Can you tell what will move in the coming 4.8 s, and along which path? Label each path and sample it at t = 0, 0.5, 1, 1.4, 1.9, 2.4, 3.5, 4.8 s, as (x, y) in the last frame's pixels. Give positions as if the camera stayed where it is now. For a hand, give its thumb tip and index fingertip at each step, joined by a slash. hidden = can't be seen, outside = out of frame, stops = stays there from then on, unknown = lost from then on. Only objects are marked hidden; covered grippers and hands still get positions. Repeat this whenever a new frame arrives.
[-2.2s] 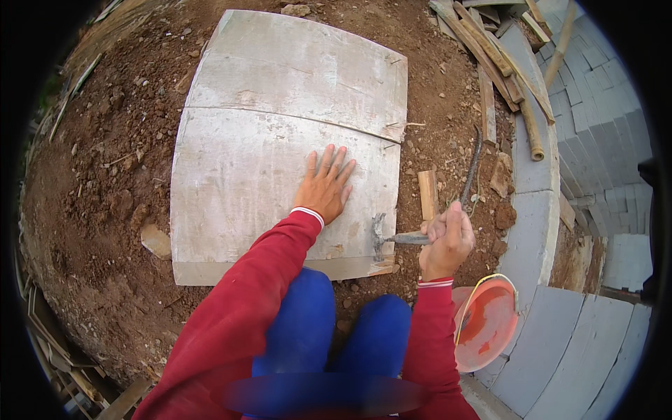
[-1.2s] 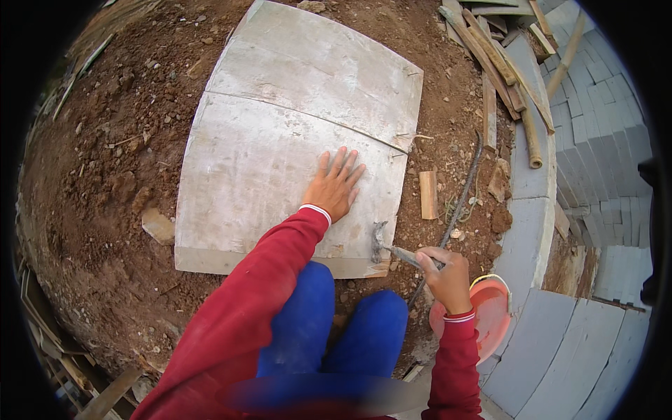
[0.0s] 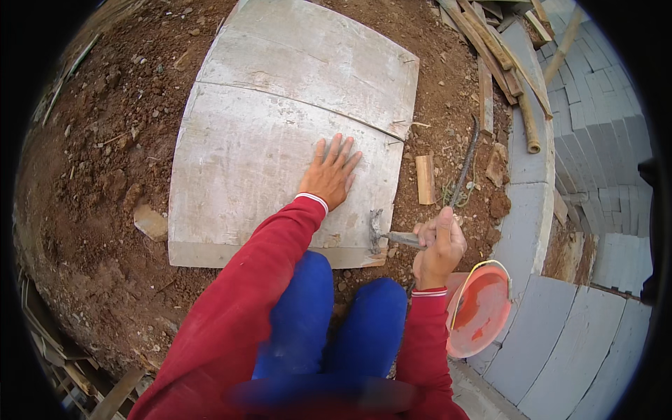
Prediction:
claw hammer: (403, 238) (403, 231) (401, 302) (404, 324) (439, 356) (442, 368) (411, 214) (422, 180)
left hand: (353, 175)/(359, 150) (353, 177)/(359, 153) (349, 178)/(357, 155) (355, 237)/(361, 231) (371, 272)/(368, 268) (402, 265)/(399, 261) (330, 132)/(321, 101) (335, 132)/(325, 101)
right hand: (453, 215)/(436, 240) (450, 210)/(432, 234) (449, 303)/(435, 317) (461, 332)/(443, 345) (494, 376)/(475, 387) (485, 384)/(466, 395) (452, 208)/(440, 209) (410, 190)/(425, 184)

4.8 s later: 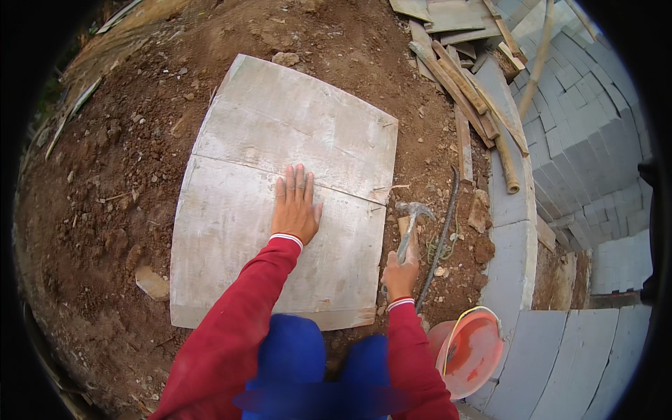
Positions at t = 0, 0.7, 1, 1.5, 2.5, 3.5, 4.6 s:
claw hammer: (405, 239) (405, 238) (414, 240) (429, 248) (392, 222) (454, 159) (400, 148)
right hand: (394, 251)/(409, 243) (392, 254)/(409, 242) (397, 251)/(411, 241) (401, 255)/(421, 245) (382, 232)/(403, 224) (440, 161)/(442, 155) (396, 151)/(400, 152)

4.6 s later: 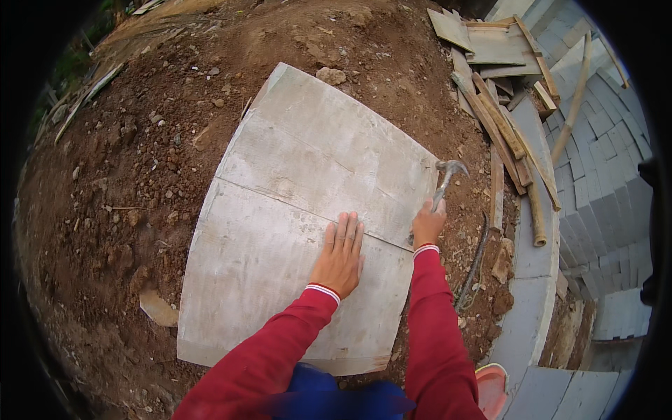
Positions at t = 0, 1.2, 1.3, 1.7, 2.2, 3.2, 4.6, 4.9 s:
wood-framed plywood panel: (309, 223) (309, 223) (309, 223) (319, 220) (322, 211) (487, 300) (527, 402) outside
claw hammer: (440, 192) (445, 258) (431, 309) (404, 359) (392, 385) hidden outside outside
right hand: (436, 196)/(438, 196) (441, 260)/(433, 259) (429, 311)/(422, 308) (393, 368)/(407, 360) (360, 414)/(366, 401) (392, 407)/(431, 401) unknown

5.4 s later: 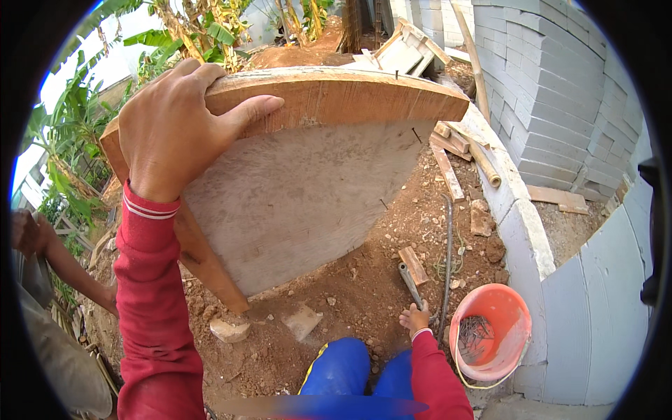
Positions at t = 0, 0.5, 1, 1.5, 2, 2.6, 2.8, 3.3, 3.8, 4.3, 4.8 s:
wood-framed plywood panel: (289, 178) (260, 164) (237, 217) (315, 276) (328, 286) (404, 215) (405, 240) (398, 259) (369, 240) (351, 230) (327, 239)
claw hammer: (415, 294) (412, 320) (430, 345) hidden hidden (515, 183) (526, 212) (526, 308) (409, 340) outside hidden
left hand: (276, 103)/(216, 78) (245, 98)/(191, 88) (317, 167)/(261, 144) (451, 301)/(410, 268) (453, 208)/(417, 173) (395, 206)/(342, 140) (360, 238)/(296, 169) (339, 212)/(279, 186) (320, 186)/(266, 154) (214, 152)/(245, 169) (220, 165)/(249, 176)
right hand: (411, 304)/(421, 300) (411, 310)/(413, 308) (439, 312)/(438, 314) (538, 229)/(505, 221) (464, 130)/(443, 139) (495, 115)/(490, 128) (510, 130)/(504, 144) (506, 277)/(504, 267) (412, 325)/(399, 325) (460, 264)/(435, 201) outside/(245, 7)

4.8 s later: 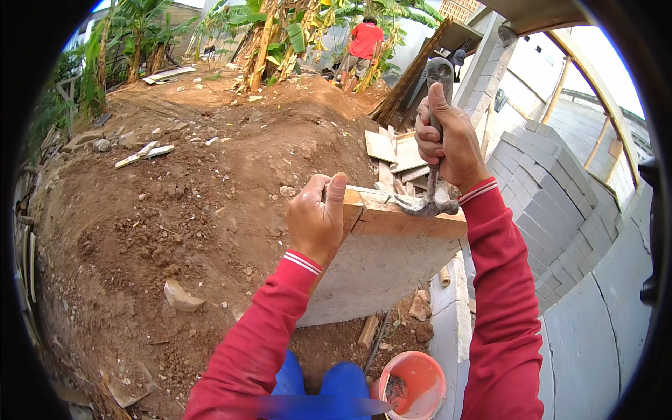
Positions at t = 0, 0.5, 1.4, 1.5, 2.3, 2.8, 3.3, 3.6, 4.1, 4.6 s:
wood-framed plywood panel: (373, 257) (374, 254) (391, 257) (401, 256) (394, 272) (396, 272) (406, 253) (391, 241) (391, 238) (420, 260)
claw hammer: (435, 157) (424, 153) (461, 172) (472, 174) (390, 154) (429, 152) (465, 290) (346, 338) (333, 361) (430, 321)
left hand: (343, 177)/(332, 191) (328, 178)/(334, 189) (347, 185)/(352, 193) (352, 180)/(357, 189) (335, 195)/(345, 198) (353, 192)/(355, 200) (395, 155)/(374, 136) (427, 199)/(406, 172) (425, 196)/(397, 165) (447, 233)/(424, 199)
right hand: (440, 78)/(428, 116) (403, 57)/(418, 92) (459, 95)/(468, 110) (483, 116)/(495, 134) (348, 128)/(342, 135) (398, 95)/(398, 104) (495, 257)/(483, 271) (343, 326)/(344, 332) (330, 355)/(330, 360) (429, 323)/(419, 326)

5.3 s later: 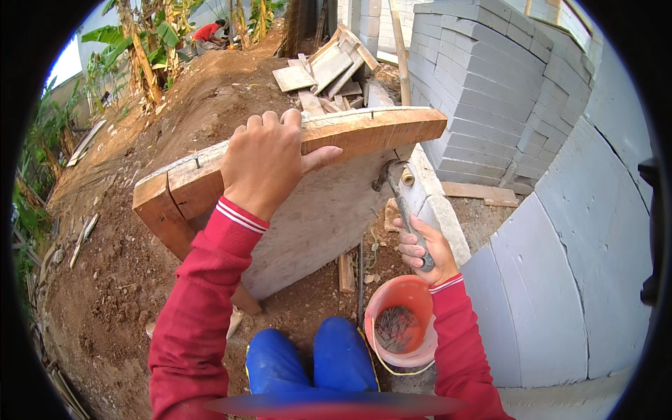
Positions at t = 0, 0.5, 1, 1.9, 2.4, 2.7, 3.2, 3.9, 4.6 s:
wood-framed plywood panel: (304, 202) (300, 199) (272, 191) (285, 193) (289, 196) (292, 196) (281, 198) (280, 182) (273, 185)
claw hammer: (404, 213) (397, 208) (337, 280) (384, 321) (404, 327) (409, 359) (382, 313) (370, 227) (345, 255)
left hand: (336, 153)/(281, 130) (333, 151)/(281, 126) (285, 126)/(236, 121) (289, 122)/(244, 105) (291, 122)/(244, 104) (291, 123)/(242, 117) (290, 122)/(242, 107) (297, 124)/(247, 125) (294, 123)/(247, 119)
right hand: (414, 214)/(396, 221) (407, 214)/(403, 231) (342, 285)/(341, 297) (396, 329)/(385, 327) (418, 339)/(405, 338) (401, 360)/(399, 365) (379, 327)/(381, 327) (377, 237)/(378, 239) (337, 258)/(337, 261)

